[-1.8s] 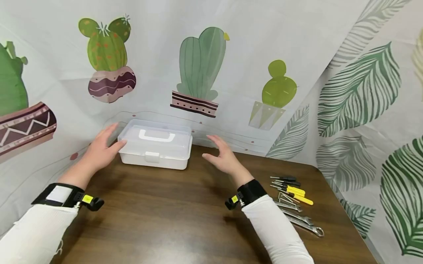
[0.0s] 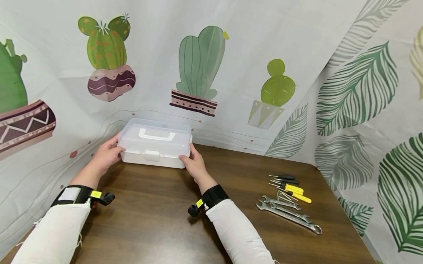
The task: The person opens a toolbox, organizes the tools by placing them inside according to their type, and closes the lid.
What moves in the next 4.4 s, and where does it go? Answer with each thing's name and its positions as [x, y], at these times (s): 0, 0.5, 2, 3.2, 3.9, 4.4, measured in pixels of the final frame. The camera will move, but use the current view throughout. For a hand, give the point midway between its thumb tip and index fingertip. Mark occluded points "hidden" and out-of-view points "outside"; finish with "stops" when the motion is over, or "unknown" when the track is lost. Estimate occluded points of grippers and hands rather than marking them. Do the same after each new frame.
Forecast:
white plastic toolbox with clear lid: [155, 144] [160, 147] [196, 167] [202, 171] stops
left hand: [120, 138] [126, 142] [161, 162] [164, 166] [164, 166] [162, 157]
right hand: [182, 148] [188, 151] [224, 175] [230, 176] [231, 176] [234, 175]

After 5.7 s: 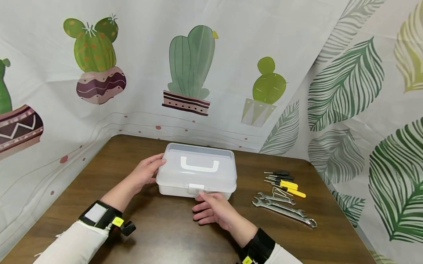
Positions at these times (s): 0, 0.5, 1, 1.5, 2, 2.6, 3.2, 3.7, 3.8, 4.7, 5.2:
right hand: [194, 196] [194, 192] [195, 191] [195, 191] [196, 192] [195, 192] [193, 193] [192, 196] [193, 197] [193, 209] [194, 203]

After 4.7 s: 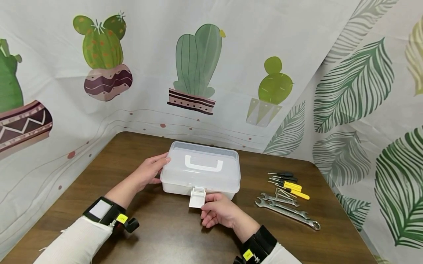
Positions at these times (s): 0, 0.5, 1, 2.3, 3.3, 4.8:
left hand: [167, 155] [167, 155] [167, 156] [164, 155] [164, 167] [164, 165]
right hand: [196, 207] [197, 202] [200, 202] [234, 176] [228, 175] [231, 165]

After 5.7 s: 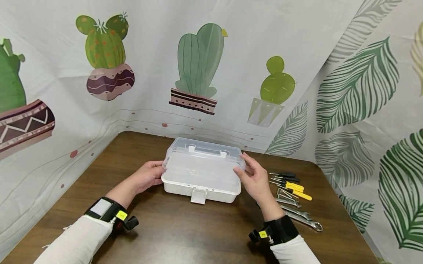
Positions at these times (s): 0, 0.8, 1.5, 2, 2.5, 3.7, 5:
left hand: [166, 166] [167, 166] [167, 166] [167, 167] [169, 168] [170, 170] [169, 176]
right hand: [234, 163] [230, 170] [234, 166] [240, 161] [244, 157] [248, 143] [243, 135]

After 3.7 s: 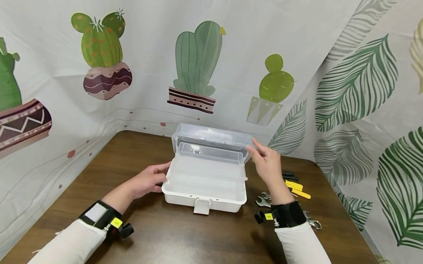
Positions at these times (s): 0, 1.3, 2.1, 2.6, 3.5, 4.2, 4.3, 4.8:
left hand: [169, 170] [167, 176] [168, 176] [168, 176] [169, 178] [169, 176] [168, 176] [169, 157]
right hand: [247, 142] [242, 134] [239, 137] [237, 141] [235, 156] [234, 157] [234, 157] [242, 159]

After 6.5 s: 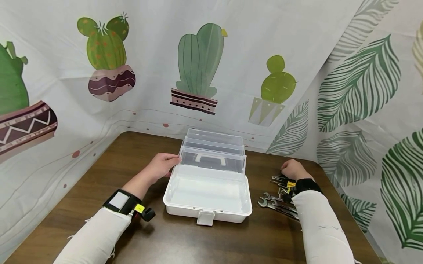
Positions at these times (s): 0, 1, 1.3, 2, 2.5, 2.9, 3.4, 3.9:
small black screwdriver: hidden [281, 174] [281, 173] [266, 142] [244, 124] [228, 126] [217, 133] [217, 135]
right hand: [280, 170] [281, 174] [282, 174] [267, 145] [247, 125] [231, 128] [222, 134] [221, 136]

